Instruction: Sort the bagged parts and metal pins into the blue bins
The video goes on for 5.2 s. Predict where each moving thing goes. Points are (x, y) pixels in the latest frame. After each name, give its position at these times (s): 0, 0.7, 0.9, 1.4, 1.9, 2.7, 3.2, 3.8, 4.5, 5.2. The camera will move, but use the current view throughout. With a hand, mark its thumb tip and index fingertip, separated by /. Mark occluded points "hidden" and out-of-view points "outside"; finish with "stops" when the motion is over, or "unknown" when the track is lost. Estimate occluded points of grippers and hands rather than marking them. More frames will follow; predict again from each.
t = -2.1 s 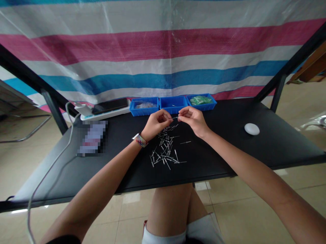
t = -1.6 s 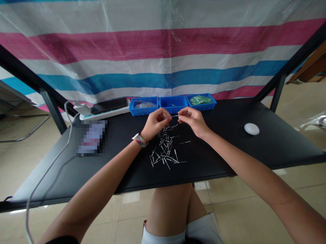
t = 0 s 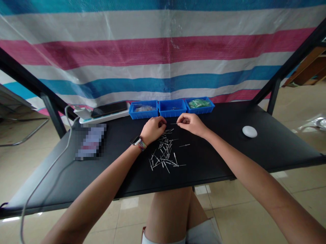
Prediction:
left hand: (164, 126)/(167, 125) (173, 121)/(170, 123) (173, 123)/(170, 122) (173, 121)/(169, 125) (171, 123)/(169, 123) (160, 125)/(166, 124) (160, 125)/(165, 125) (166, 119)/(165, 121) (168, 118)/(165, 120) (167, 116)/(166, 120)
right hand: (178, 125)/(178, 125) (176, 121)/(178, 121) (177, 120)/(179, 120) (177, 121)/(179, 120) (177, 121)/(178, 121) (169, 123)/(166, 125) (166, 128)/(166, 129) (169, 117)/(171, 117) stops

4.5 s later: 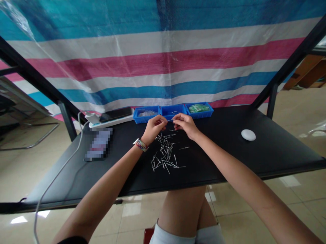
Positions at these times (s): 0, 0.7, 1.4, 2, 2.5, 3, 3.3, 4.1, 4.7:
thin metal pin: (170, 121) (170, 121) (173, 114) hidden hidden hidden hidden hidden hidden
left hand: (168, 122)/(166, 124) (168, 120)/(166, 124) (167, 123)/(167, 123) (170, 130)/(171, 130) (168, 122)/(167, 122) stops
right hand: (171, 121)/(173, 119) (171, 122)/(173, 121) (174, 115)/(176, 115) (177, 118)/(175, 118) (173, 120)/(173, 120) stops

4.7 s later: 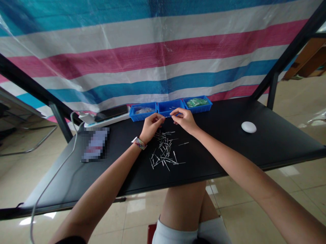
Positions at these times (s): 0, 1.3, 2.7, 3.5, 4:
left hand: (166, 118)/(165, 120) (170, 131)/(170, 131) (168, 117)/(167, 118) (163, 115)/(162, 118) (164, 116)/(163, 119)
right hand: (171, 117)/(171, 116) (172, 117)/(170, 120) (161, 122)/(165, 124) (167, 115)/(168, 116) (169, 114)/(169, 114)

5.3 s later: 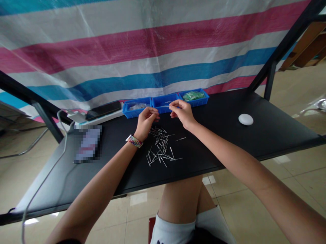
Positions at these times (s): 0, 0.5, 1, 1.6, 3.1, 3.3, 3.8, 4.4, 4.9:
thin metal pin: hidden hidden hidden (165, 120) (164, 114) (164, 114) (164, 114) (169, 104) hidden
right hand: (169, 106)/(170, 106) (176, 107)/(172, 108) (166, 133)/(169, 131) (170, 123)/(170, 123) (166, 114)/(168, 112) (166, 114)/(167, 112) (166, 113)/(167, 113) (176, 106)/(173, 106) (167, 125)/(160, 130)

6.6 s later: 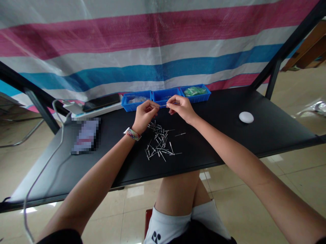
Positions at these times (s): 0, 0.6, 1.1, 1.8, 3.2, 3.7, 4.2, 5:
left hand: (160, 109)/(158, 109) (160, 105)/(159, 110) (161, 108)/(158, 108) (152, 106)/(153, 104) (160, 107)/(157, 111) (160, 108)/(157, 106) (159, 104)/(157, 111) (158, 106)/(155, 107)
right hand: (165, 105)/(168, 105) (167, 107)/(168, 106) (167, 106)/(168, 106) (175, 102)/(170, 101) (162, 108)/(162, 106) (164, 107)/(167, 105) stops

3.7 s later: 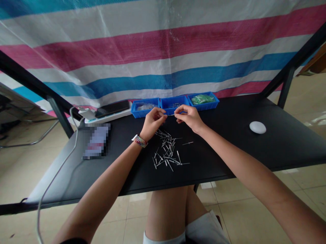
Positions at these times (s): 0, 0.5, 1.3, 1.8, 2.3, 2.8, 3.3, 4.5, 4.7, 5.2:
thin metal pin: hidden hidden hidden hidden hidden (168, 120) (170, 116) (171, 114) (171, 115) hidden
left hand: (169, 116)/(165, 114) (168, 112)/(165, 118) (167, 114)/(164, 115) (163, 113)/(162, 113) (162, 114)/(161, 114) (166, 117)/(165, 122) (170, 116)/(166, 122) (169, 117)/(166, 118) (169, 117)/(166, 117) (164, 118)/(165, 114)
right hand: (173, 115)/(176, 113) (174, 115)/(176, 112) (174, 114)/(176, 113) (179, 114)/(175, 108) (169, 133)/(169, 133) (170, 122)/(170, 122) (170, 117)/(171, 115) (174, 114)/(175, 113) (173, 114)/(175, 114) (181, 111)/(179, 105)

